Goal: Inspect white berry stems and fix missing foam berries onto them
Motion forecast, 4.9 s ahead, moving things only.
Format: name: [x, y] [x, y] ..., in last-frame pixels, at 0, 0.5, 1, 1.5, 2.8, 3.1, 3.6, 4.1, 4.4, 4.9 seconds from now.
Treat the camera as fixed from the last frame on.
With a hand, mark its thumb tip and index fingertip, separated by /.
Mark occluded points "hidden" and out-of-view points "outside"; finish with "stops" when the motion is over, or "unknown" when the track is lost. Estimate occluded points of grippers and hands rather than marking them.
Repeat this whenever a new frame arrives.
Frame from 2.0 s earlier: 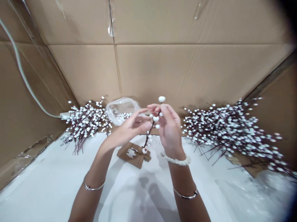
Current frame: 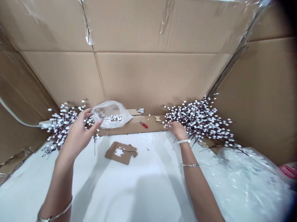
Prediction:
white berry stem: hidden hidden hidden hidden hidden [163, 107] [122, 127] [126, 116] [87, 82] [71, 84]
white berry stem: hidden hidden hidden hidden hidden [172, 116] [137, 143] [135, 137] [152, 132] [160, 135]
left hand: [103, 120]/[93, 108] [110, 126]/[105, 114] [114, 127]/[110, 117] [118, 128]/[116, 120] [117, 129]/[115, 122] [123, 127]/[124, 117] [108, 121]/[112, 118] [100, 121]/[104, 118] [81, 113]/[82, 112] [80, 114]/[78, 107]
right hand: [169, 127]/[167, 128] [182, 119]/[180, 117] [175, 133]/[174, 133] [188, 125]/[188, 124] unknown

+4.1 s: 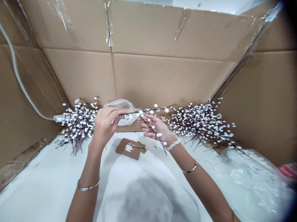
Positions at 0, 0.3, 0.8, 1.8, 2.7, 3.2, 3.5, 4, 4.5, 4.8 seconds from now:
white berry stem: [146, 112] [116, 79] [100, 80] [102, 76] [103, 74] [109, 84] [115, 82] [124, 82] stops
white berry stem: [155, 131] [163, 129] [169, 133] [169, 133] [169, 133] hidden hidden hidden hidden hidden
cardboard strip glue applicator: [137, 145] [137, 145] [137, 145] [137, 144] [138, 141] [134, 108] [131, 104] stops
left hand: [122, 115]/[126, 113] [108, 107]/[107, 106] [105, 108]/[103, 102] [105, 105]/[105, 100] [106, 104]/[104, 99] [108, 106]/[110, 106] [113, 105]/[112, 107] [118, 108]/[115, 108] stops
right hand: [144, 115]/[140, 120] [156, 120]/[155, 123] [150, 133]/[150, 133] [144, 144]/[144, 145] [146, 142]/[145, 142] [141, 114]/[142, 115] [139, 112]/[140, 113] stops

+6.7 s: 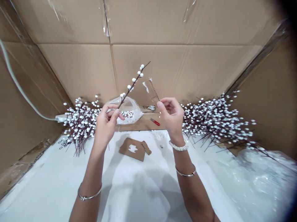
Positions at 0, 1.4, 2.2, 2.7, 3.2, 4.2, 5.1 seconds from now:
white berry stem: [134, 83] [140, 88] [138, 88] [140, 89] [139, 88] [142, 88] [142, 93]
cardboard strip glue applicator: [152, 91] [158, 89] [159, 89] [158, 89] [162, 89] [158, 91] [170, 86]
right hand: [159, 103]/[159, 104] [164, 100]/[165, 102] [164, 101]/[165, 102] [164, 101]/[165, 102] [167, 100]/[168, 101] [163, 102]/[164, 102] [173, 98]/[173, 101]

